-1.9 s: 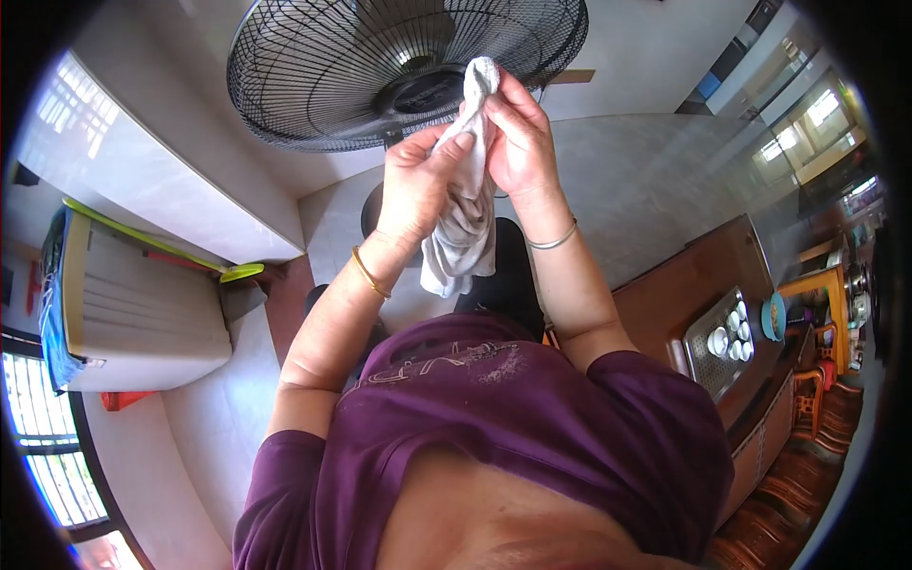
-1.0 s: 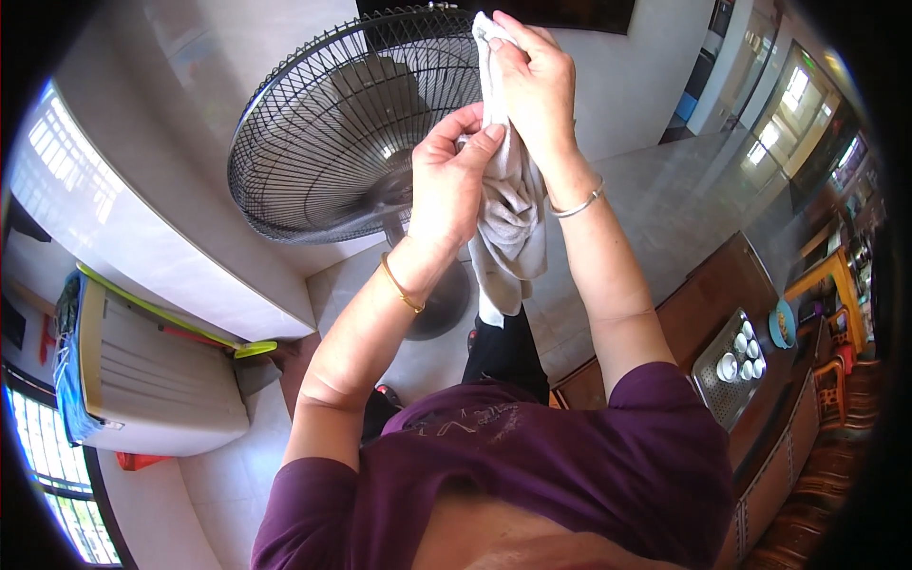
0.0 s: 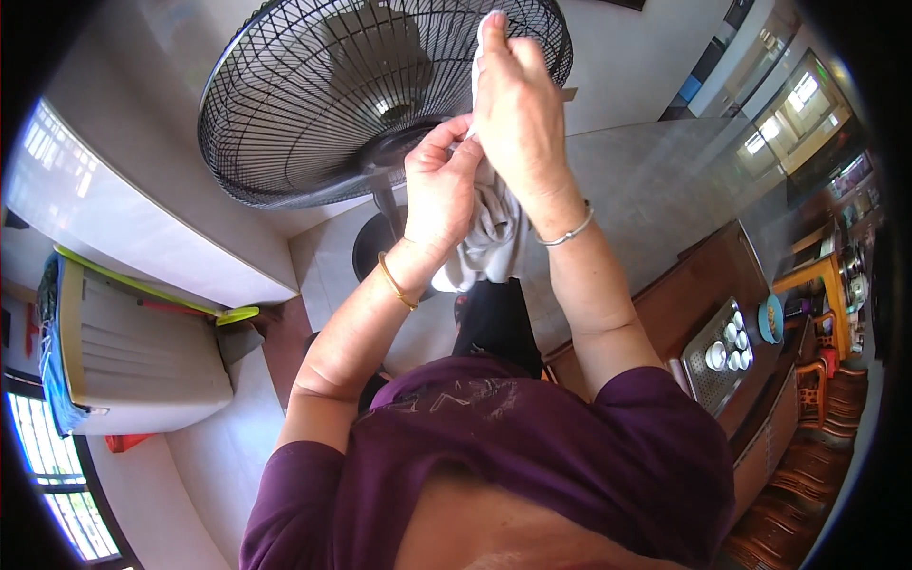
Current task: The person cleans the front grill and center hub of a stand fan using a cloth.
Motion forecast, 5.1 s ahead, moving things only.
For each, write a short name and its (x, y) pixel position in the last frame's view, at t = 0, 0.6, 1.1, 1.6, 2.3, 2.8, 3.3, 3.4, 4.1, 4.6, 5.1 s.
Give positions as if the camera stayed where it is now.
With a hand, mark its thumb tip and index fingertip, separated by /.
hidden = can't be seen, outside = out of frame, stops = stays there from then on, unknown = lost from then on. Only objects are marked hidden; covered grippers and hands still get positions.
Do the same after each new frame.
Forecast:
white cloth: (489, 221) (437, 251) (474, 193) (522, 153) (503, 158) (474, 180) (452, 222) (443, 229) (425, 248) (499, 170) (501, 142)
left hand: (477, 136)/(484, 118) (414, 198)/(417, 189) (460, 121)/(460, 103) (495, 95)/(497, 80) (469, 112)/(464, 81) (456, 130)/(457, 102) (429, 172)/(430, 152) (422, 178)/(423, 158) (404, 205)/(404, 194) (479, 92)/(478, 75) (477, 88)/(471, 62)
right hand: (483, 61)/(488, 21) (420, 158)/(423, 119) (512, 34)/(524, 8) outside (500, 9)/outside (501, 28)/outside (446, 96)/(472, 51) (440, 105)/(464, 61) (428, 148)/(432, 125) outside outside

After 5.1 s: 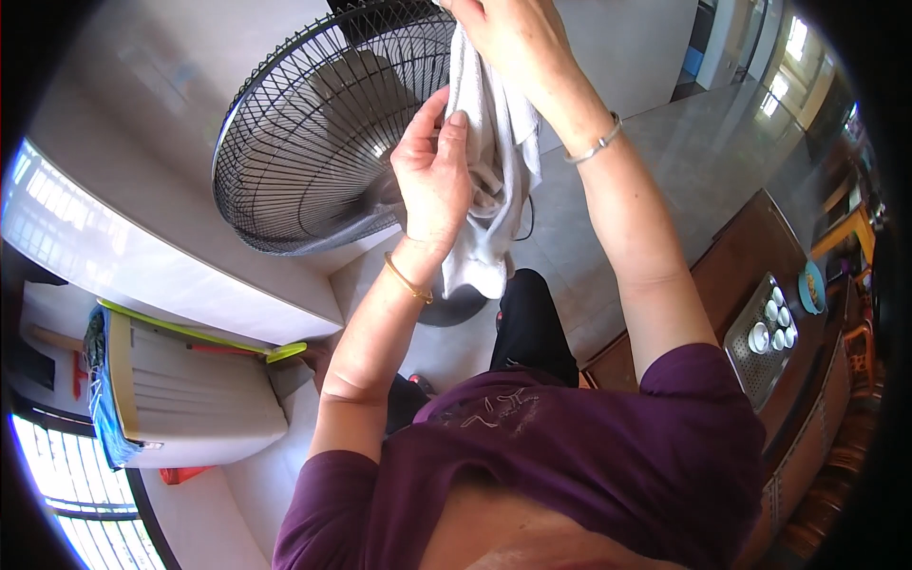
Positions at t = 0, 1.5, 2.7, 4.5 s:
white cloth: (493, 164) (468, 230) (466, 276) (452, 285)
left hand: (460, 116)/(451, 92) (437, 182)/(438, 154) (434, 218)/(435, 195) (412, 264)/(415, 256)
right hand: (455, 2)/outside (448, 117)/(459, 81) (433, 170)/(435, 130) (480, 215)/(466, 180)

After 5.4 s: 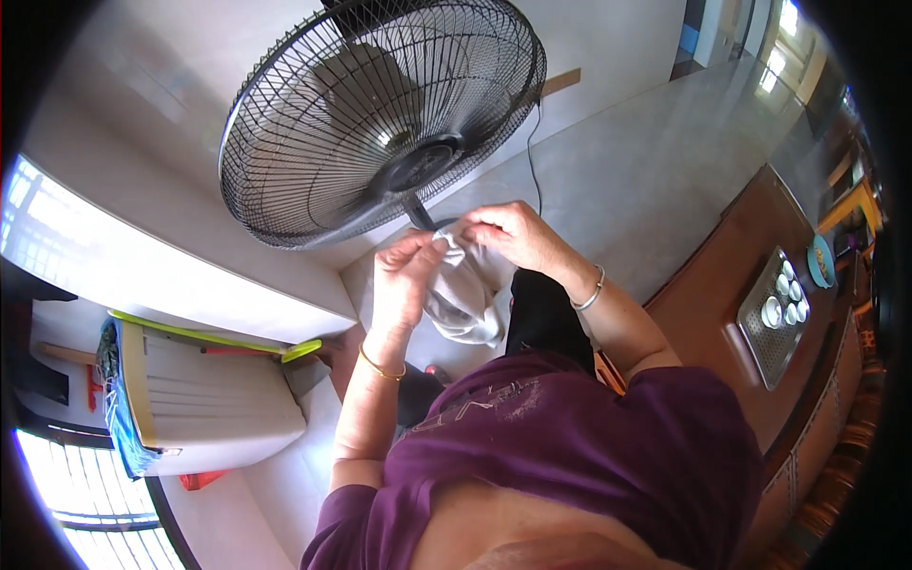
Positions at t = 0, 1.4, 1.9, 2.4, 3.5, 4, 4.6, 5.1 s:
white cloth: (462, 282) (538, 166) (534, 148) (537, 166) (476, 243) (484, 232) (525, 154) (532, 148)
left hand: (439, 242)/(446, 240) (521, 107)/(503, 73) (522, 81)/(502, 51) (521, 111)/(506, 80) (458, 192)/(454, 174) (475, 189)/(469, 164) (513, 92)/(510, 71) (515, 85)/(509, 67)
right hand: (469, 230)/(461, 222) outside outside (473, 10)/(458, 1) (445, 141)/(442, 110) (482, 119)/(481, 88) (477, 8)/outside outside/(476, 1)

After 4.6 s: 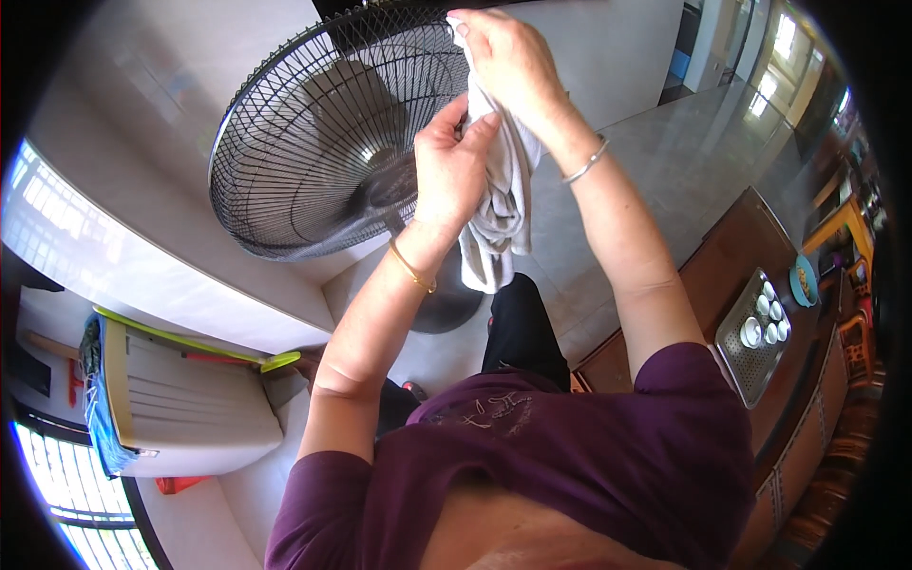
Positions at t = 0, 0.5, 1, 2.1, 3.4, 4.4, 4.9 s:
white cloth: (502, 178) (508, 172) (503, 189) (460, 273) (505, 178) (498, 208) (506, 187)
left hand: (493, 118)/(492, 96) (495, 111)/(492, 92) (496, 138)/(490, 115) (444, 225)/(444, 213) (493, 117)/(497, 103) (488, 148)/(487, 128) (495, 149)/(497, 132)
right hand: (464, 34)/(458, 22) (460, 24)/(463, 27) (482, 54)/(466, 21) (428, 172)/(429, 150) (470, 39)/(474, 28) (474, 61)/(474, 38) (476, 50)/(474, 43)

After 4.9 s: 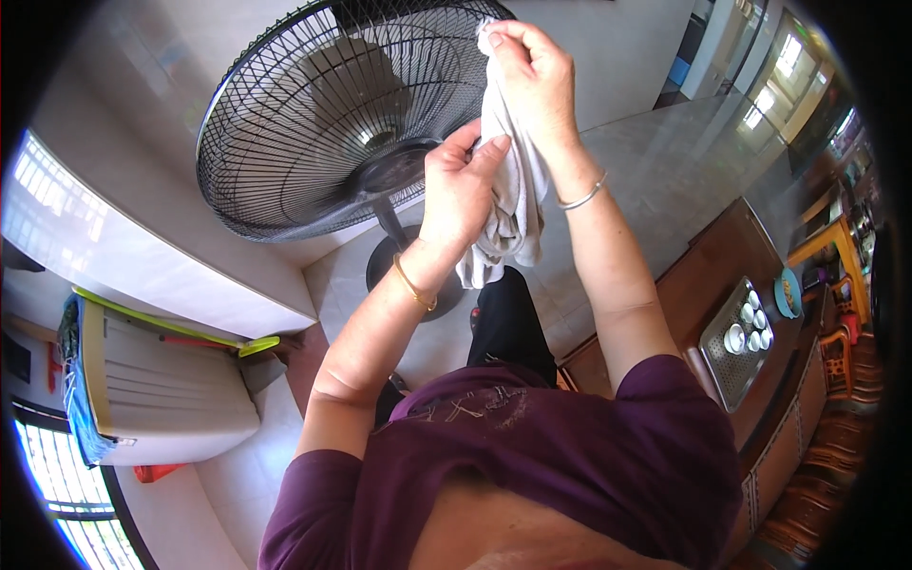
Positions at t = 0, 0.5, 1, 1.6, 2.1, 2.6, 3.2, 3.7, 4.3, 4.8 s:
white cloth: (512, 178) (506, 183) (487, 205) (478, 226) (484, 203) (490, 193) (487, 209) (482, 212) (476, 221) (470, 238)
left hand: (503, 139)/(506, 121) (501, 136)/(504, 117) (479, 156)/(480, 138) (469, 176)/(473, 162) (479, 152)/(482, 133) (482, 158)/(485, 139) (480, 171)/(485, 152) (480, 157)/(481, 137) (475, 181)/(481, 166) (464, 190)/(468, 177)
right hand: (494, 36)/(492, 30) (488, 37)/(490, 32) (478, 67)/(490, 43) (460, 101)/(464, 75) (481, 55)/(484, 46) (481, 57)/(495, 45) (473, 79)/(473, 61) (470, 64)/(481, 51) (467, 93)/(468, 78) (457, 107)/(460, 93)

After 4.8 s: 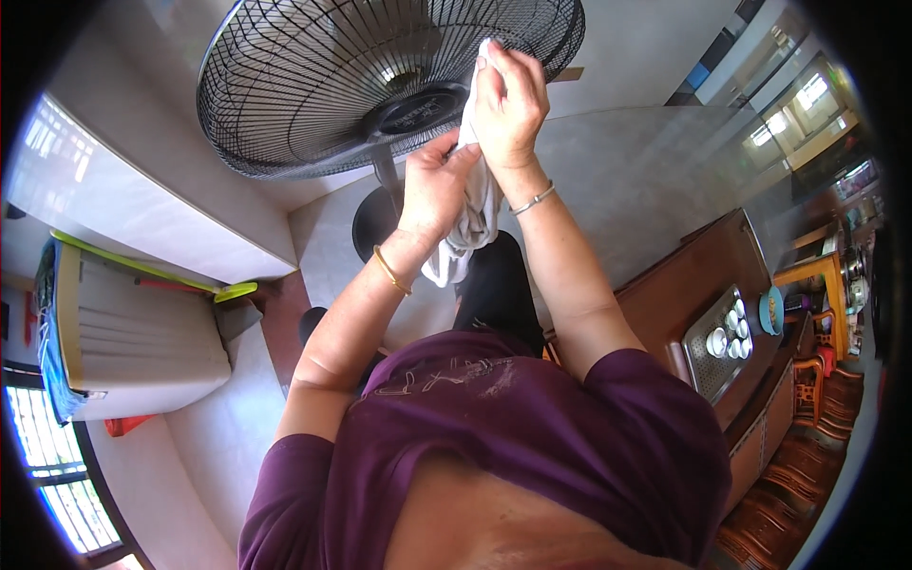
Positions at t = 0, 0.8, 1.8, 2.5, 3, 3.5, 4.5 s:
white cloth: (476, 197) (457, 193) (474, 197) (457, 226) (467, 224) (473, 217) (478, 208)
left hand: (476, 147)/(481, 134) (453, 164)/(457, 150) (470, 161)/(473, 147) (453, 172)/(458, 164) (460, 161)/(465, 154) (467, 161)/(469, 149) (470, 169)/(478, 158)
right hand: (484, 61)/(491, 47) (474, 68)/(480, 63) (481, 63)/(486, 60) (448, 84)/(452, 82) (455, 69)/(458, 65) (471, 63)/(479, 60) (480, 60)/(486, 64)

